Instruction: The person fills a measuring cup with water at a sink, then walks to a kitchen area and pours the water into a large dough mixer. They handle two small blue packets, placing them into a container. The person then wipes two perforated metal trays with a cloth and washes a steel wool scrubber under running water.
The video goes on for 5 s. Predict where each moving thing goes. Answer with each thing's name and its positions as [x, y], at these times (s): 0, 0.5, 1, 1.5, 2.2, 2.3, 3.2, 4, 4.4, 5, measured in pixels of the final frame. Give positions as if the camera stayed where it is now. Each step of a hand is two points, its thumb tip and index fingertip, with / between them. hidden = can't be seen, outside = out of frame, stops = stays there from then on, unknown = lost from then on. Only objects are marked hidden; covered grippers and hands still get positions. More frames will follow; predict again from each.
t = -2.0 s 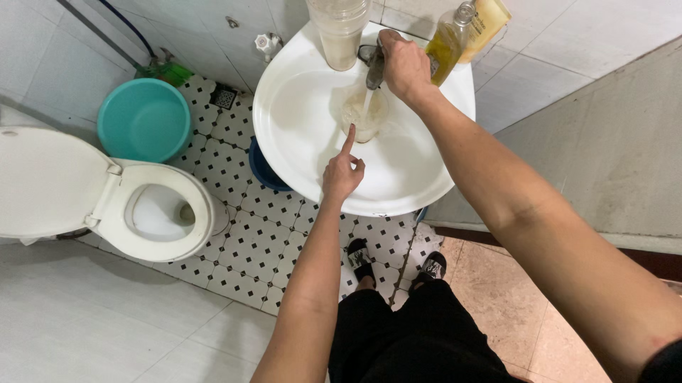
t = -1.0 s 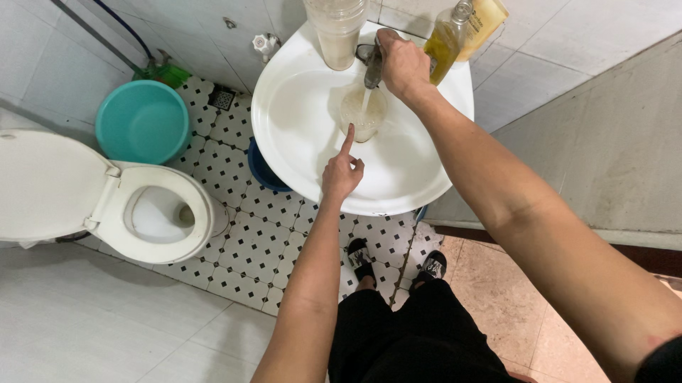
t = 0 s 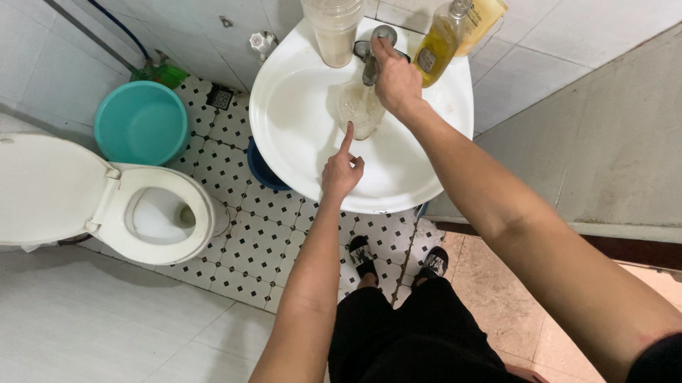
translucent plastic measuring cup: [360, 110] [361, 109] [362, 114] [403, 144] [602, 290] [640, 312] outside outside outside outside
left hand: [359, 163]/[350, 121] [357, 160]/[345, 121] [348, 154]/[339, 130] [353, 145]/[353, 131] [517, 231]/[516, 235] [520, 253]/[514, 260] outside outside outside outside
right hand: [383, 66]/[376, 36] [377, 117]/[379, 131] [381, 126]/[378, 139] [429, 157]/[421, 167] [633, 320]/[612, 317] [670, 342]/[645, 337] outside outside outside outside

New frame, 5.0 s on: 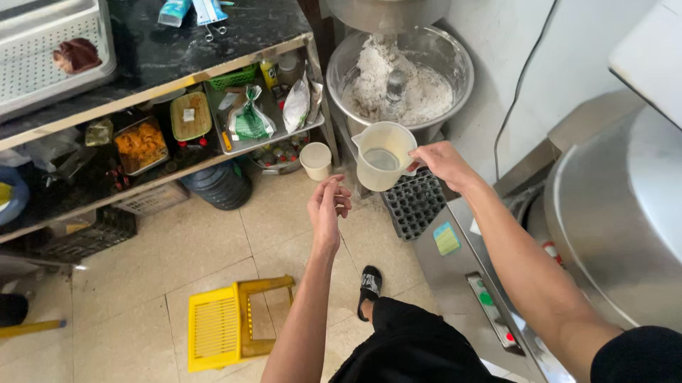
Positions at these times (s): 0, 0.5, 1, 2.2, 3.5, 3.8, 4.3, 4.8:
translucent plastic measuring cup: [384, 155] [406, 96] [418, 83] [450, 164] [486, 200] stops
left hand: [332, 182]/[342, 177] [328, 99]/[336, 100] [329, 70]/[338, 72] [401, 116]/[408, 124] [378, 115]/[385, 125] [337, 94]/[344, 105] [289, 53]/[298, 60] [199, 31]/[202, 32]
right hand: [414, 153]/[408, 163] [428, 93]/[423, 101] [429, 76]/[428, 92] [450, 178]/[442, 186] [448, 163]/[457, 162] [377, 100]/[380, 115] [315, 54]/[321, 68] [232, 24]/[238, 25]

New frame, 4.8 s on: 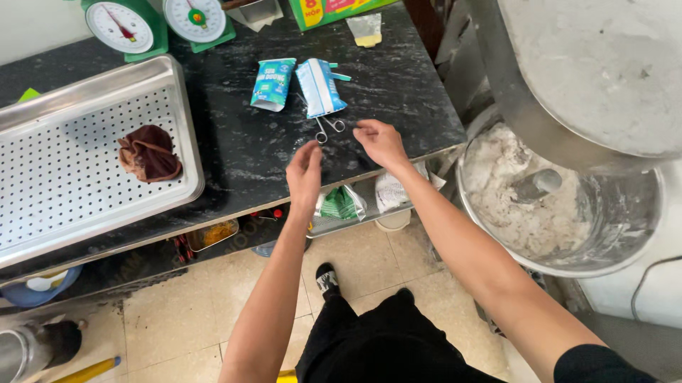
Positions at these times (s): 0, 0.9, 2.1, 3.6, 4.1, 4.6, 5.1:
blue and white packet: [319, 87] [317, 72] [275, 61] [342, 107] [459, 224] outside [571, 317]
blue and white packet: [273, 84] [288, 78] [254, 36] [339, 70] [486, 189] outside [613, 291]
thin teal packet strips: [339, 73] [339, 73] [339, 73] [380, 128] hidden hidden hidden
left hand: [317, 151]/[317, 142] [274, 66]/[260, 80] [274, 70]/[268, 57] [335, 114]/[341, 105] [448, 230]/[464, 217] outside [574, 326]/[584, 306]
right hand: [356, 130]/[360, 123] [312, 84]/[323, 77] [278, 78]/[286, 58] [377, 124]/[382, 119] [481, 231]/[478, 224] outside [609, 336]/[588, 312]

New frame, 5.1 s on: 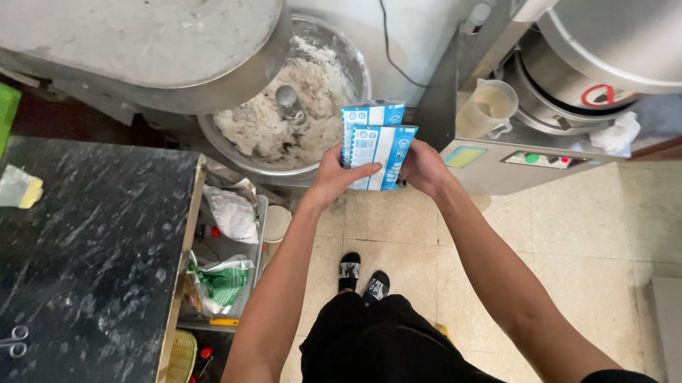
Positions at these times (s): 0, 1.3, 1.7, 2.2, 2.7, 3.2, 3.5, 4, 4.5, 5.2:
blue and white packet: [379, 157] outside outside outside outside outside outside outside outside hidden
blue and white packet: [371, 118] outside outside outside outside hidden outside outside hidden hidden
left hand: [376, 167]/[369, 147] outside outside outside outside outside outside outside outside outside
right hand: [403, 137]/[384, 141] outside outside outside outside outside outside outside outside outside

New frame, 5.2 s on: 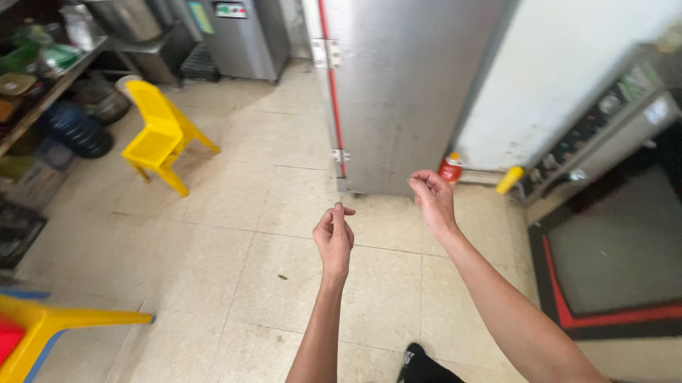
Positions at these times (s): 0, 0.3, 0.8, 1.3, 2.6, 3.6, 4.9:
left hand: [338, 206]/[354, 217] [241, 179]/[257, 185] [157, 82]/[176, 87] [112, 23]/[130, 28] outside outside [96, 9]/[102, 18]
right hand: [412, 182]/[410, 181] [302, 149]/[299, 151] [204, 63]/[204, 65] [174, 4]/[174, 6] outside [144, 4]/[144, 11] [152, 1]/outside

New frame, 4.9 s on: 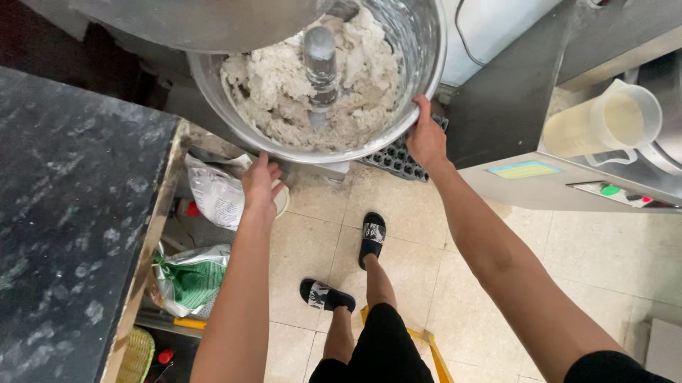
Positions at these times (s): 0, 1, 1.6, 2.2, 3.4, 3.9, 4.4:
left hand: [264, 154]/[267, 157] [297, 180]/[302, 172] [262, 154]/[268, 155] [286, 160]/[289, 164] [309, 151]/[316, 147] [291, 160]/[299, 153] [264, 178]/[272, 168]
right hand: [417, 127]/[418, 96] [407, 135]/[410, 110] [398, 138]/[402, 117] [396, 140]/[399, 120] [337, 111]/[348, 88] [352, 123]/[378, 95] [407, 114]/[417, 114]

